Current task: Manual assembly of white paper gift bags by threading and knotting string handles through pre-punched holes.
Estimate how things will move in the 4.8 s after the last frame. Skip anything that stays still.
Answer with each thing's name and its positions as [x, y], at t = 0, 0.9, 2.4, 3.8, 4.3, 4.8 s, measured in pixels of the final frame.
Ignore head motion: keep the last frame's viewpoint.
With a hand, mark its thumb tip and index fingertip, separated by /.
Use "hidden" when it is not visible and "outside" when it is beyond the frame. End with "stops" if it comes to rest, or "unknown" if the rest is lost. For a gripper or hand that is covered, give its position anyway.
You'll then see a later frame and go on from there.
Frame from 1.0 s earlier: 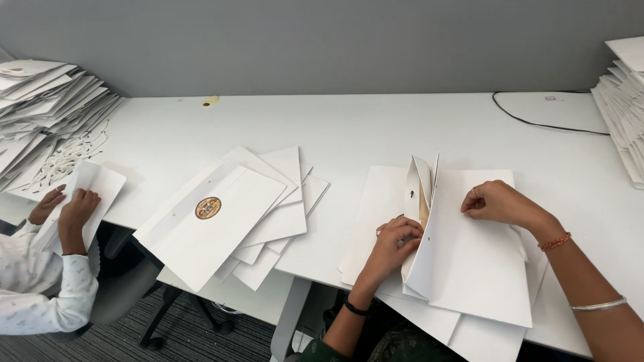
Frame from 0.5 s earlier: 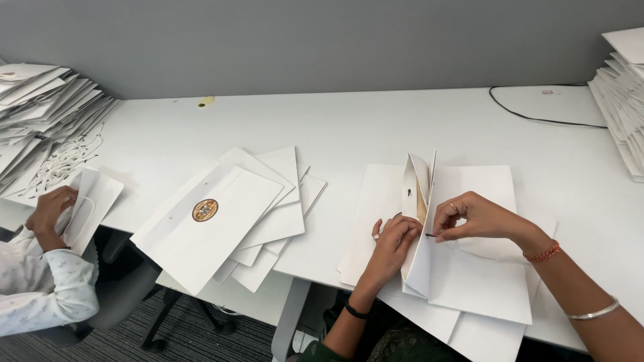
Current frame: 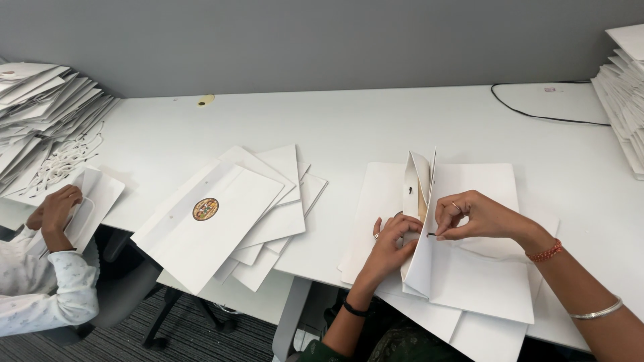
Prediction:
left hand: [423, 244]/[425, 237] [424, 243]/[425, 243] [427, 203]/[413, 184] [440, 195]/[441, 183] [440, 191]/[441, 183] [444, 184]/[446, 182]
right hand: [440, 239]/[445, 239] [432, 237]/[425, 223] [546, 144]/[538, 149] [459, 182]/[451, 178] [452, 183]/[448, 180] [454, 181]/[451, 178]

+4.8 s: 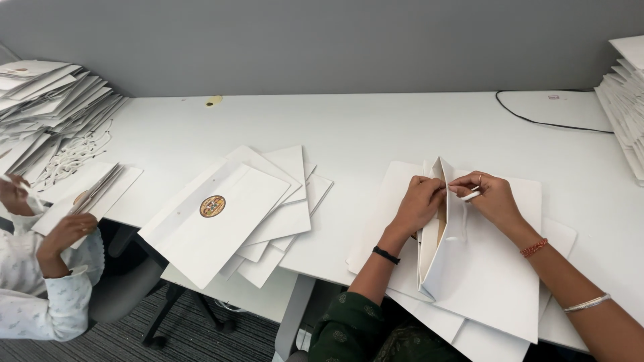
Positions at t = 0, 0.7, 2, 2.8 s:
left hand: [444, 192]/[446, 189] [445, 195]/[446, 187] [456, 205]/[439, 159] [473, 252]/[469, 204]
right hand: [454, 189]/[451, 186] [513, 160]/[486, 166] [513, 147]/[507, 148] [511, 194]/[533, 196]

